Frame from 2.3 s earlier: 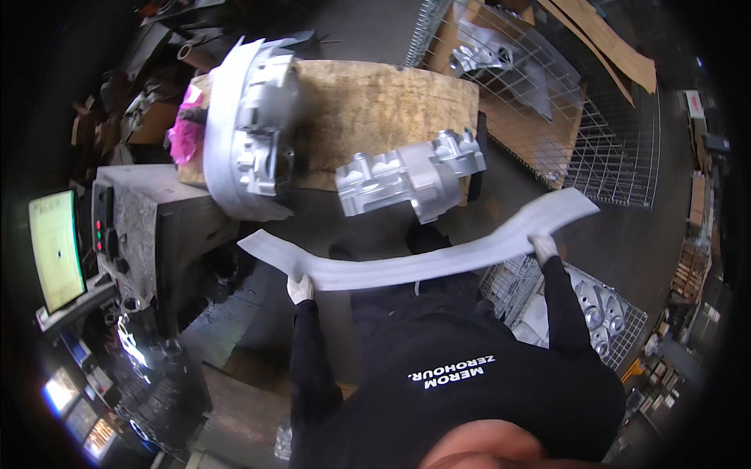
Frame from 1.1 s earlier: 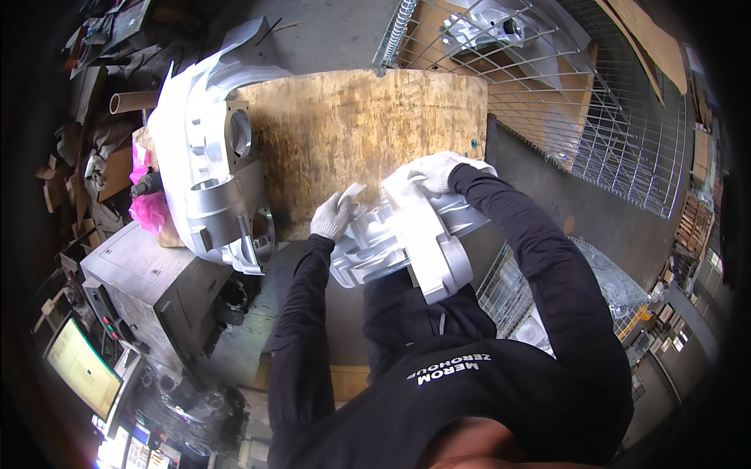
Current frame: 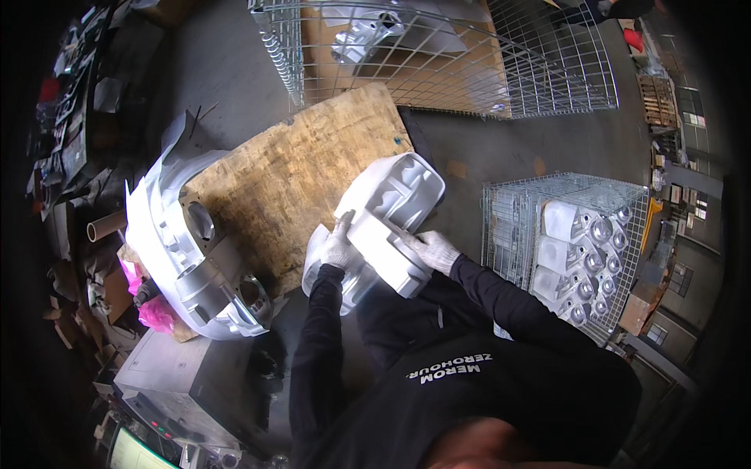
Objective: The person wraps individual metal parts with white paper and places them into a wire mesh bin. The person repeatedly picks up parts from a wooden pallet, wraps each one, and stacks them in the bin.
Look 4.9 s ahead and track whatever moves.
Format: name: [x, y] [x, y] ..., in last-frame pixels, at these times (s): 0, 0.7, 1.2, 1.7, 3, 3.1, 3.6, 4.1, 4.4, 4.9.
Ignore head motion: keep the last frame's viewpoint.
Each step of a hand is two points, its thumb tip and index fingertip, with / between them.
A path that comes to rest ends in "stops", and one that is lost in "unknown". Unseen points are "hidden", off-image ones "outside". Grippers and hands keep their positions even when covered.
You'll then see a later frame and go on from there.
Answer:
white paper wrapping strip: [358, 193] [507, 287] [548, 342] [557, 333] [550, 324] [549, 321] [556, 326] [558, 315] stops
silver cast metal housing: [378, 234] [516, 324] [548, 364] [554, 364] [559, 353] [561, 349] [580, 328] [583, 315] stops
left hand: [361, 238]/[353, 212] [503, 287]/[506, 295] [547, 335]/[547, 344] [543, 349]/[552, 341] [558, 352]/[558, 344] [563, 348]/[562, 341] [575, 320]/[574, 314] [578, 306]/[575, 301] [575, 304]/[572, 303] [583, 302]/[579, 300]
right hand: [400, 239]/[412, 251] [528, 344]/[530, 333] [567, 368]/[558, 367] [561, 370]/[562, 367] [565, 356]/[562, 353] [562, 357]/[563, 350] [594, 329]/[588, 331] [597, 316]/[592, 318] [598, 311]/[593, 310] [597, 307]/[593, 305]

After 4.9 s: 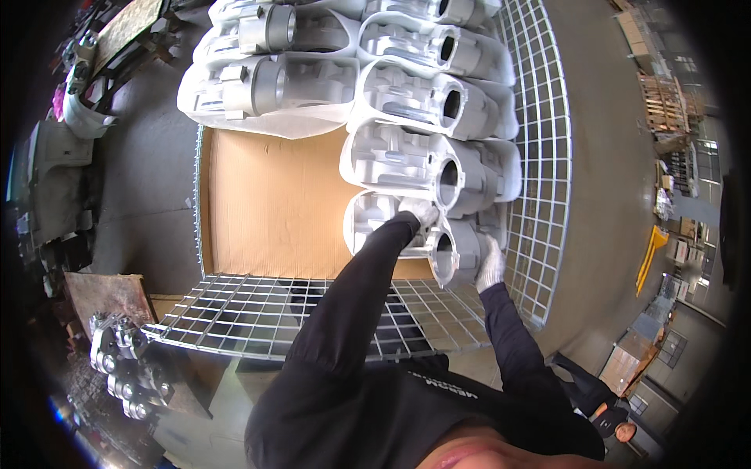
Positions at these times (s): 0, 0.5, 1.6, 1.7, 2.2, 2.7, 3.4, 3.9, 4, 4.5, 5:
silver cast metal housing: [439, 238] [420, 239] stops
left hand: [436, 208]/[429, 207] [248, 315]/[256, 298] [123, 343]/[119, 333] [114, 319]/[112, 309] [90, 239]/[92, 231] [68, 230]/[71, 228] [103, 244]/[109, 243] [70, 262]/[74, 262] [69, 260]/[72, 260] [77, 213]/[83, 214] [66, 231]/[70, 231]
right hand: [488, 235]/[480, 234] [521, 270]/[525, 256] [157, 300]/[160, 294] [170, 293]/[173, 286] [210, 297]/[221, 297] [194, 158]/[200, 159] [77, 126]/[78, 125] [71, 146]/[71, 147] [69, 149]/[69, 149] [74, 136]/[75, 136] [65, 145]/[66, 144]

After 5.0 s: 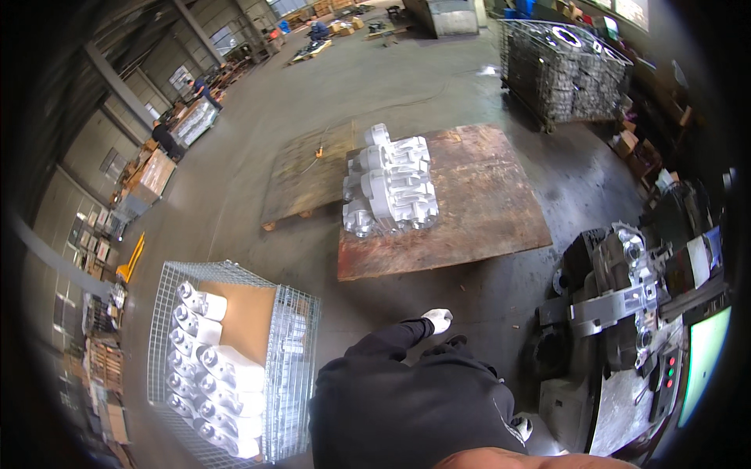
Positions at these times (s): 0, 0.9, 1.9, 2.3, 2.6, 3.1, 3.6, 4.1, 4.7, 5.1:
left hand: [447, 318]/[449, 317] [448, 323]/[452, 322] [476, 309]/[477, 308] [488, 288]/[491, 290] [493, 278]/[497, 278] [493, 287]/[495, 288] [495, 288]/[498, 288] [499, 289]/[500, 291] [500, 290]/[502, 293] [505, 293]/[506, 294]
right hand: [527, 418]/[530, 418] [497, 438]/[498, 437] [497, 431]/[497, 431] [512, 419]/[512, 419] [497, 419]/[496, 420] [514, 413]/[513, 413] [506, 417]/[507, 418] [509, 417]/[508, 418] stops

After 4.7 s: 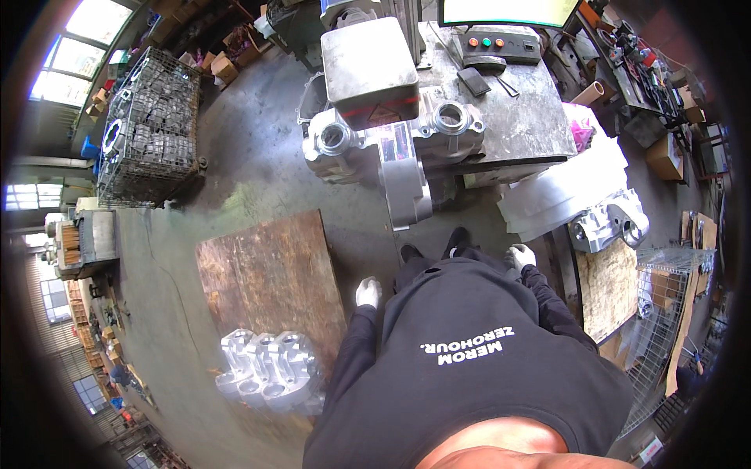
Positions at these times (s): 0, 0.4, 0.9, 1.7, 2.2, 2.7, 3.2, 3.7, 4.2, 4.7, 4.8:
silver cast metal housing: [397, 145] [397, 145] [397, 145] [397, 145] [397, 145] [397, 145] [397, 145] [397, 145] [396, 162] [424, 195] [443, 216]
left hand: [371, 279]/[373, 275] [374, 276]/[375, 272] [381, 276]/[379, 274] [378, 282]/[378, 281] [378, 279]/[378, 278] [378, 280]/[377, 280] [373, 277]/[377, 274] [359, 250]/[362, 251] [315, 165]/[318, 162] [315, 206]/[320, 200] [333, 205]/[336, 196]
right hand: [511, 247]/[510, 245] [510, 244]/[509, 243] [510, 242]/[511, 236] [498, 212]/[499, 209] [500, 217]/[499, 214] [498, 213]/[498, 211] [501, 219]/[500, 218] [505, 216]/[504, 215] [488, 111]/[480, 121] [502, 176]/[492, 181] [515, 204]/[505, 204]

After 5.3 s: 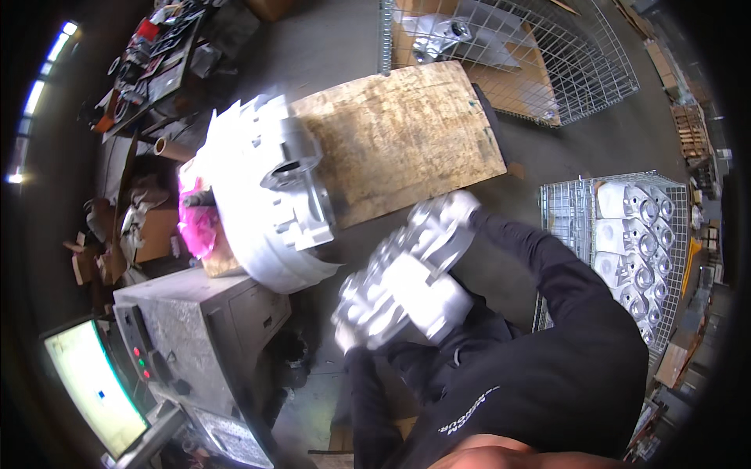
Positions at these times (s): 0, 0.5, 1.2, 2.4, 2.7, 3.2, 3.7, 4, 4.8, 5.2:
silver cast metal housing: [407, 272] [456, 164] [441, 167] stops
silver cast metal housing: outside outside outside [452, 460] [421, 449] [408, 446] [406, 446] [411, 444] outside [241, 452]
left hand: [339, 312]/[347, 313] [383, 177]/[393, 189] [410, 401]/[410, 400] [496, 453]/[493, 446] [469, 435]/[459, 429] [436, 430]/[436, 428] outside [389, 467]/[383, 464] outside outside
right hand: [444, 219]/[445, 210] [495, 116]/[503, 126] [440, 244]/[443, 248] outside/[413, 465] outside [357, 442]/[354, 431] [385, 428]/[396, 427] [395, 432]/[403, 420] [235, 456]/[238, 442] [205, 423]/[209, 408]

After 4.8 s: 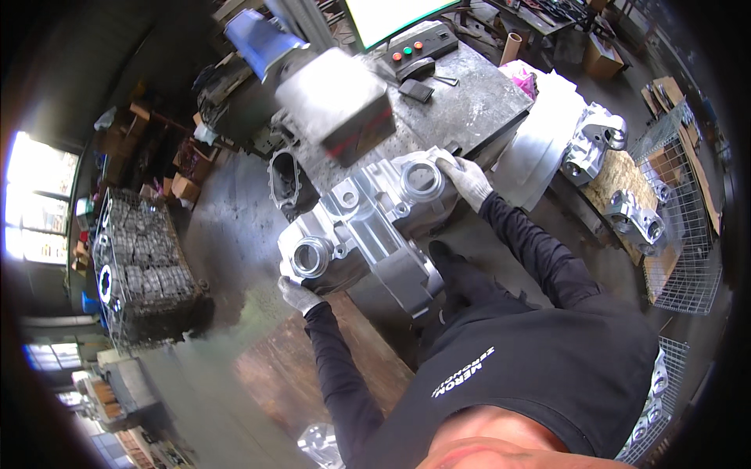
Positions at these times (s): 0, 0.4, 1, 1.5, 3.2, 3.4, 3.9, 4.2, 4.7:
silver cast metal housing: [370, 225] [388, 179] [390, 180] [386, 188] [388, 179] stops
left hand: [280, 277]/[289, 272] [291, 230]/[296, 225] [294, 233]/[300, 228] [295, 230]/[298, 225] [414, 365]/[407, 368] [394, 344]/[388, 345] [403, 330]/[405, 325] [417, 311]/[417, 305] [518, 243]/[506, 239]
right hand: [440, 159]/[441, 163] [429, 122]/[431, 127] [454, 136]/[456, 133] [445, 157]/[438, 151] [434, 109]/[421, 98] [445, 113]/[436, 99] [565, 276]/[562, 269] [568, 294]/[566, 289] [595, 274]/[592, 270]

